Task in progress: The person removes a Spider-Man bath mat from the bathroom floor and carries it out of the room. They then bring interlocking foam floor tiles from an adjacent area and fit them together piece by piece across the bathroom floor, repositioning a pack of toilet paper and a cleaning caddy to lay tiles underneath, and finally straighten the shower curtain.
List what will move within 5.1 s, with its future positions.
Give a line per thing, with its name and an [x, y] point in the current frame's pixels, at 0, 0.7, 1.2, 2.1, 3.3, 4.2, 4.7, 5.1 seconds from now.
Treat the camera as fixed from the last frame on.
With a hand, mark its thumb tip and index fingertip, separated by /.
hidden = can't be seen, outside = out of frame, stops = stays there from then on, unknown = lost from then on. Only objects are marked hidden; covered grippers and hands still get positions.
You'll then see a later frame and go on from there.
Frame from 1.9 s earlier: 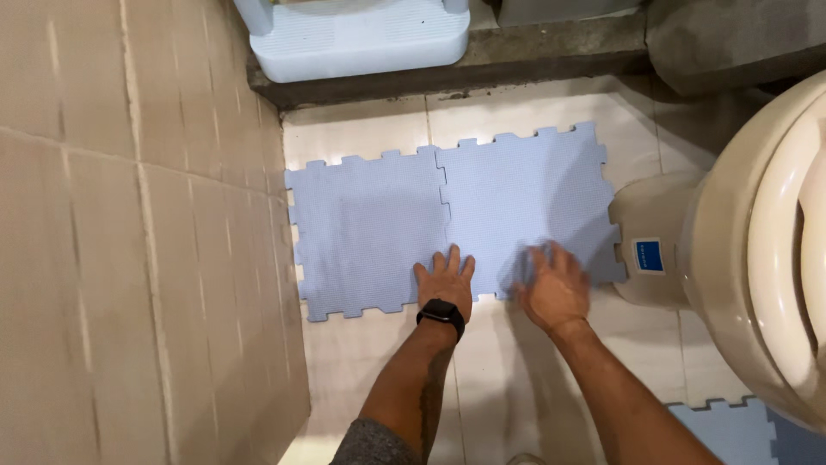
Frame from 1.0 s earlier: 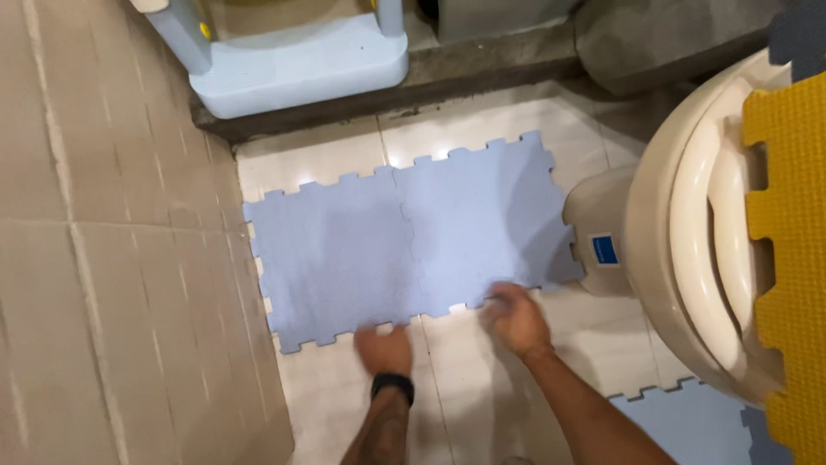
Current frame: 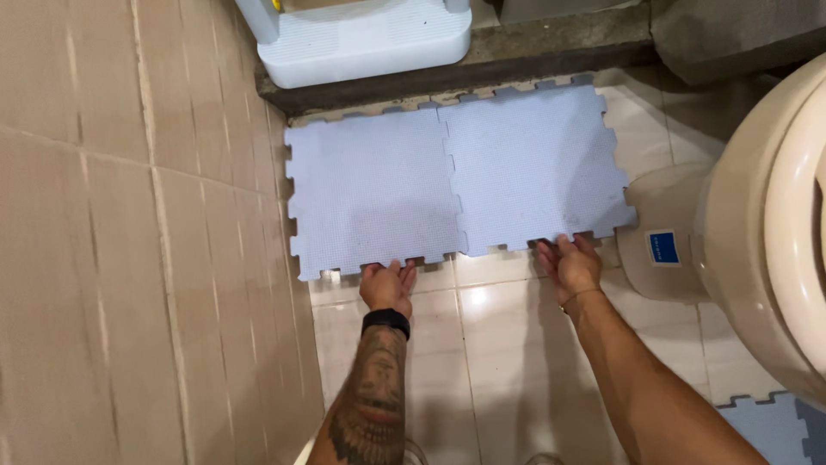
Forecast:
yellow foam tile: outside outside outside outside hidden [409, 337] [398, 331] [393, 333]
left hand: [397, 253]/[386, 250] [405, 261]/[408, 261] [396, 266]/[391, 223] [594, 252]/[598, 227] [790, 267]/[774, 200] [361, 332]/[326, 319] [388, 332]/[370, 287] [394, 322]/[377, 283]
right hand: [558, 230]/[563, 224] [554, 234]/[552, 227] [497, 261]/[496, 223] [636, 305]/[666, 235] unknown

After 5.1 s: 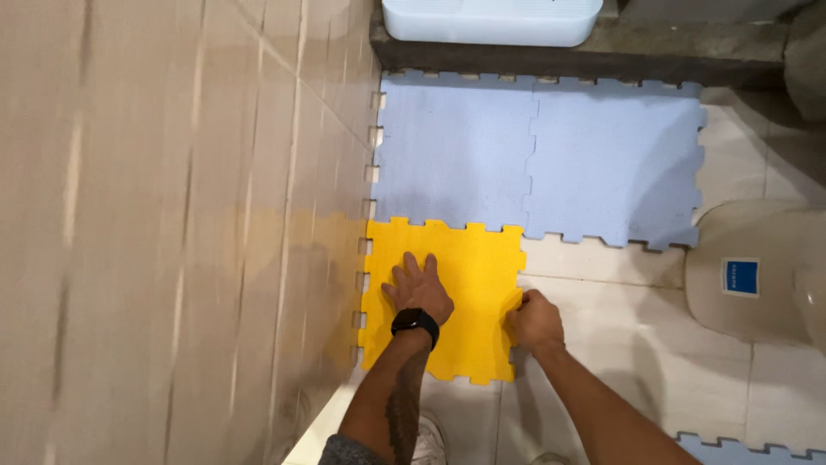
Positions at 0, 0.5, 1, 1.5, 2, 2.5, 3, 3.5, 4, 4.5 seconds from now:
yellow foam tile: [441, 301] [442, 301] [444, 302] [441, 295] [439, 294] [459, 301] stops
dark gray-blue foam tile: hidden hidden hidden hidden hidden hidden hidden outside [587, 104] [577, 320]
left hand: [437, 294]/[427, 254] [445, 286]/[447, 240] [434, 280]/[410, 244] [411, 242]/[420, 200] [423, 253]/[421, 216] [456, 328]/[460, 280] [733, 222]/[721, 177] outside [508, 129]/[514, 135] [530, 313]/[506, 307]
right hand: [505, 305]/[518, 298] [505, 322]/[515, 312] [494, 302]/[481, 254] [488, 255]/[473, 221] [492, 247]/[475, 222] [487, 312]/[487, 276] [776, 258]/outside unknown

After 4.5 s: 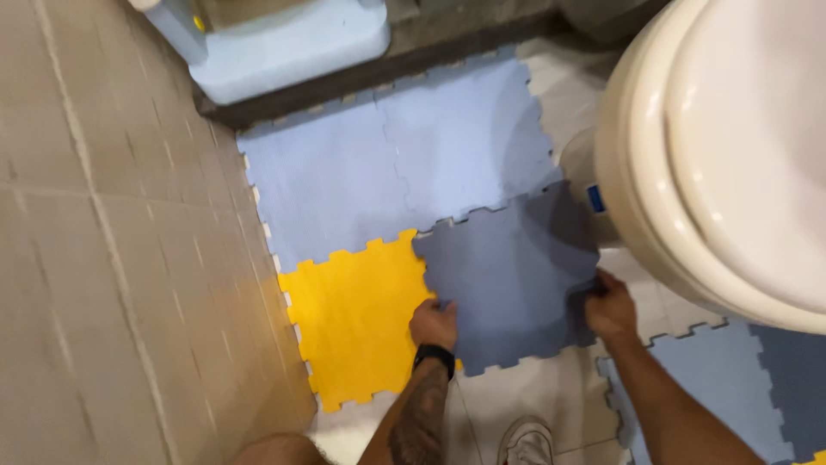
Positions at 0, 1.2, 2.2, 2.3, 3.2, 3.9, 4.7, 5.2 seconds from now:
left hand: [458, 294]/[439, 296] [459, 270]/[471, 239] [466, 330]/[469, 294] [461, 337]/[467, 299] [461, 341]/[468, 300] [450, 330]/[458, 292] [420, 340]/[391, 302] [422, 349]/[424, 301]
right hand: [587, 287]/[590, 257] [516, 272]/[506, 218] [525, 264]/[548, 207] [525, 263]/[549, 206] [551, 234]/[565, 195] [534, 274]/[538, 253] [516, 306]/[539, 271] [535, 311]/[560, 264]

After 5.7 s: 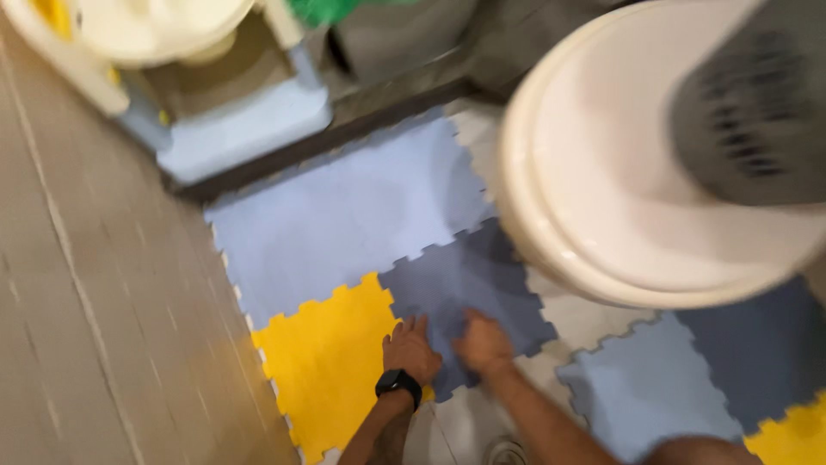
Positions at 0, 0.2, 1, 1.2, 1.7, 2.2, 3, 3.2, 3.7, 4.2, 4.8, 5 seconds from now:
pack of toilet paper: hidden outside outside outside hidden outside outside [764, 458] outside outside outside outside
left hand: [438, 352]/[424, 306] [458, 340]/[447, 312] unknown

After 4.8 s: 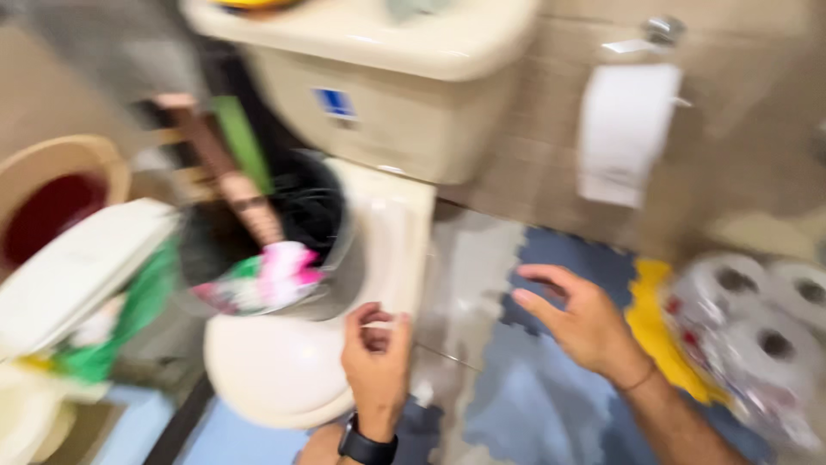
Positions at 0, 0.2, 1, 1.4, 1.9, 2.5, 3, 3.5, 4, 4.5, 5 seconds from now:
gray bucket of hair styling tools: [268, 239] [268, 239] [422, 288] [645, 408] [817, 440] outside [802, 289] stops
white-lidded trash bin with green liner: [80, 297] [80, 297] [80, 297] [80, 297] [80, 297] [80, 297] [80, 297] [80, 297] [80, 297] [80, 297] [84, 263]
left hand: [402, 326]/[380, 313] [258, 314]/[254, 320] [341, 296]/[353, 259] [549, 361]/[570, 334] [718, 393]/[720, 352] [661, 441]/[664, 390] [623, 456]/[619, 413] [508, 412]/[502, 387] [182, 464]/[190, 451] outside [93, 270]/[64, 259]
right hand: [519, 298]/[521, 274] [410, 252]/[421, 225] [508, 334]/[496, 295] outside outside outside [757, 421]/[787, 423] [521, 449]/[526, 405] [288, 452]/[308, 374] outside [89, 286]/[162, 287]

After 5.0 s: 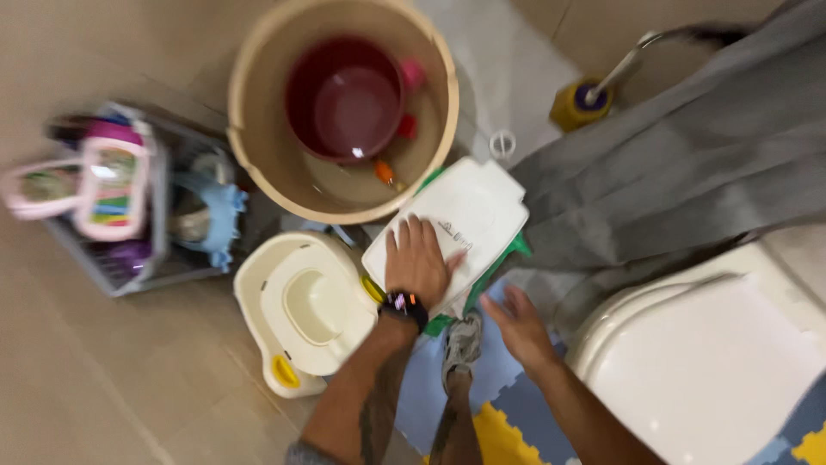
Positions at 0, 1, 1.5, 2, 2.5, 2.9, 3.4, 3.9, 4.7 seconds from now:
white-lidded trash bin with green liner: [449, 235] [481, 275] [630, 420] outside outside outside outside outside hidden
left hand: [465, 254]/[425, 219] [472, 287]/[438, 237] [610, 430]/[536, 337] outside outside outside outside outside unknown
right hand: [483, 291]/[507, 282] [479, 301]/[483, 293] outside/[629, 449] outside outside outside outside outside unknown

